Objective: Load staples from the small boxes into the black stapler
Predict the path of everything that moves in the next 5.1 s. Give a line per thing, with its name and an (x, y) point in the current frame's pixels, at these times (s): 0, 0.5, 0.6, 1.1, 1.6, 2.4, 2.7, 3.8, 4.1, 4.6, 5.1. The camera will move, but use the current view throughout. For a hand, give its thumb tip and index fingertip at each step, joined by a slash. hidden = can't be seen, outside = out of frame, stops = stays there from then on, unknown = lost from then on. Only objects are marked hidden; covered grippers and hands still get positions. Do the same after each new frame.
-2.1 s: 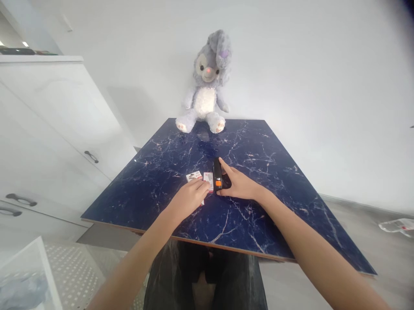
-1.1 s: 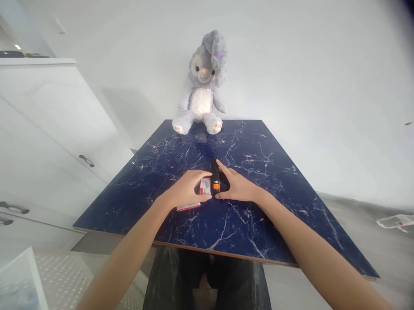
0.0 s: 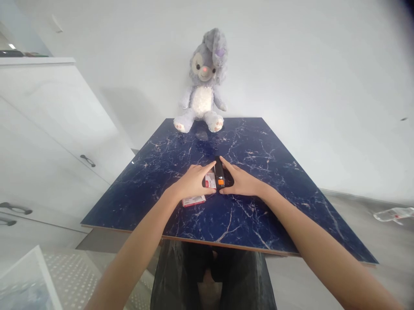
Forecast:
red and white staple box: (194, 201) (194, 201) (196, 200) (202, 207) (206, 192) (205, 192) (209, 200) (209, 178) stops
small white box with black print: (195, 177) (195, 177) (195, 177) (195, 177) (195, 177) (195, 177) (195, 177) (197, 177) (197, 165) (205, 163) (209, 166)
left hand: (215, 192)/(216, 163) (203, 197)/(204, 183) (198, 209)/(203, 197) (199, 214)/(208, 194) (201, 201)/(204, 188) (202, 205)/(206, 197) (209, 210)/(211, 194) (202, 189)/(204, 164) (197, 171)/(194, 161) (202, 165)/(204, 162) (204, 169)/(209, 168)
right hand: (222, 192)/(222, 156) (222, 193)/(222, 156) (222, 193)/(221, 157) (223, 190)/(221, 156) (213, 190)/(214, 186) (211, 188)/(210, 184) (211, 190)/(207, 184) (225, 183)/(220, 169) stops

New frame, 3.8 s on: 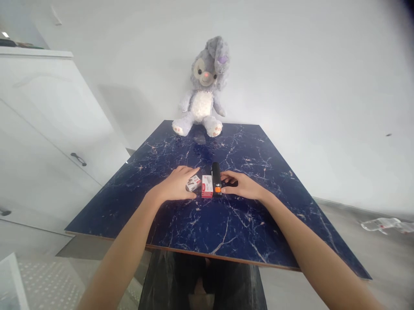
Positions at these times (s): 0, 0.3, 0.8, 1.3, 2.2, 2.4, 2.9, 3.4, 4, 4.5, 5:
black stapler with orange button: (216, 178) (215, 178) (215, 180) (215, 179) (215, 179) (219, 179) (282, 162) (287, 163) (285, 160) (283, 160) (282, 156)
red and white staple box: (207, 195) (207, 195) (207, 195) (207, 195) (205, 196) (209, 198) (271, 176) stops
red and white staple box: (207, 184) (207, 184) (207, 184) (207, 184) (205, 184) (208, 186) (269, 168) stops
small white box with black print: (193, 183) (194, 170) (203, 168) (206, 172) (206, 172) (208, 173) (267, 160) stops
left hand: (198, 196)/(202, 170) (194, 176)/(191, 166) (200, 171)/(201, 167) (202, 175)/(207, 174) (207, 201)/(202, 163) (209, 201)/(205, 163) (271, 181)/(262, 152) (258, 173)/(259, 157) (185, 158)/(185, 150) (177, 157)/(177, 156) (176, 156)/(177, 158)
right hand: (222, 190)/(218, 175) (222, 190)/(217, 178) (221, 191)/(217, 178) (221, 191)/(217, 179) (222, 189)/(217, 175) (216, 187)/(220, 186) (276, 163)/(277, 163) (305, 163)/(290, 162) (296, 161)/(283, 166) (292, 160)/(281, 167) (290, 160)/(280, 167)

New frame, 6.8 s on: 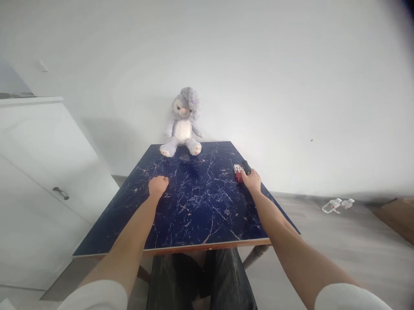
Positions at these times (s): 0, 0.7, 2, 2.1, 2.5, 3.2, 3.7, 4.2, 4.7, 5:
black stapler with orange button: (246, 168) (246, 170) (242, 171) (243, 168) (241, 168) (198, 176) (158, 180) (157, 179) (157, 176) (157, 176)
red and white staple box: (239, 179) (239, 179) (239, 179) (239, 179) (238, 182) (193, 190) (152, 190) stops
red and white staple box: (239, 173) (239, 173) (239, 173) (239, 173) (236, 176) (193, 184) (152, 183) stops
small white box with black print: (237, 168) (237, 168) (237, 168) (237, 168) (233, 169) (192, 176) (152, 176) stops
left hand: (164, 178)/(164, 182) (166, 179)/(165, 183) (164, 178)/(164, 182) (164, 177)/(164, 181) (154, 171)/(157, 176) (160, 175)/(163, 180) (147, 184)/(148, 187) (147, 185)/(146, 183) (148, 181)/(151, 178) (148, 183)/(149, 180)
right hand: (242, 171)/(247, 172) (245, 168)/(247, 173) (253, 170)/(246, 173) (252, 170)/(246, 173) (242, 170)/(242, 175) (195, 175)/(199, 177) (163, 176)/(163, 178) (163, 186)/(162, 180) (155, 188)/(154, 179) (155, 188)/(154, 178)

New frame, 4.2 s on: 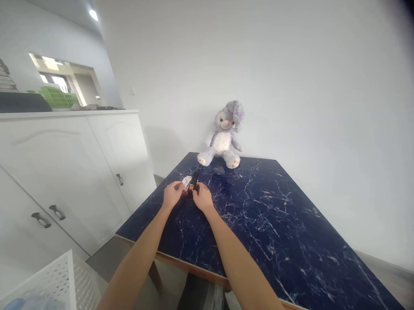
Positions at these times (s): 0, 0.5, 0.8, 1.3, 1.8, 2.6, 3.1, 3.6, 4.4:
left hand: (183, 185)/(182, 183) (185, 181)/(188, 179) (185, 183)/(186, 181) (176, 184)/(176, 179) (177, 179)/(176, 177) (177, 179)/(174, 176) (180, 179)/(179, 178) (181, 180)/(179, 181) (181, 181)/(181, 182)
right hand: (197, 190)/(197, 184) (190, 190)/(190, 180) (190, 189)/(190, 180) (188, 191)/(189, 185) (190, 191)/(189, 184) (191, 191)/(188, 187) (193, 188)/(192, 187) stops

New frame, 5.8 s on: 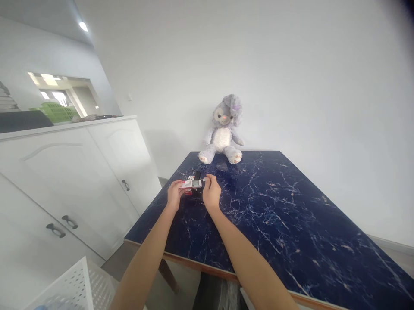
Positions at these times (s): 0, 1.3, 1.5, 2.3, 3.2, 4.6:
left hand: (183, 183)/(182, 181) (181, 182)/(179, 182) (183, 185)/(182, 186) (188, 186)/(187, 185) (190, 186)/(190, 182) (193, 186)/(192, 180)
right hand: (209, 179)/(205, 177) (207, 182)/(206, 180) (208, 183)/(207, 180) (208, 186)/(207, 181) (206, 183)/(205, 181) (203, 186)/(203, 184)

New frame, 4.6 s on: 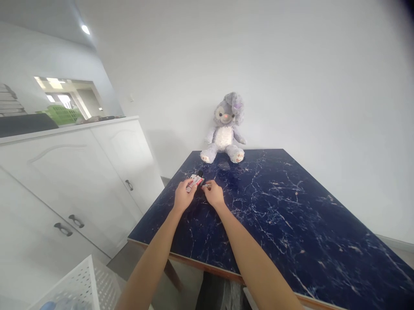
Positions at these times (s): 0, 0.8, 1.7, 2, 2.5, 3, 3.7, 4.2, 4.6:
black stapler with orange button: (201, 178) (201, 178) (197, 178) (199, 179) (241, 191) (248, 192) (244, 197) stops
red and white staple box: hidden hidden hidden (204, 195) (239, 216) stops
red and white staple box: (195, 183) (206, 187) (207, 190) (210, 192) (247, 210) (250, 210) (250, 217) stops
left hand: (195, 185)/(193, 180) (208, 191)/(209, 187) (203, 187)/(202, 177) (200, 187)/(202, 180) (233, 205)/(239, 195) (230, 201)/(232, 196) (220, 198)/(223, 196) (220, 198)/(222, 196) (219, 194)/(222, 193)
right hand: (205, 185)/(205, 183) (215, 187)/(209, 180) (207, 195)/(205, 187) (210, 198)/(209, 190) (248, 217)/(243, 205) (257, 217)/(247, 205) (252, 208)/(249, 210) (250, 207)/(248, 206) (253, 209)/(252, 207)

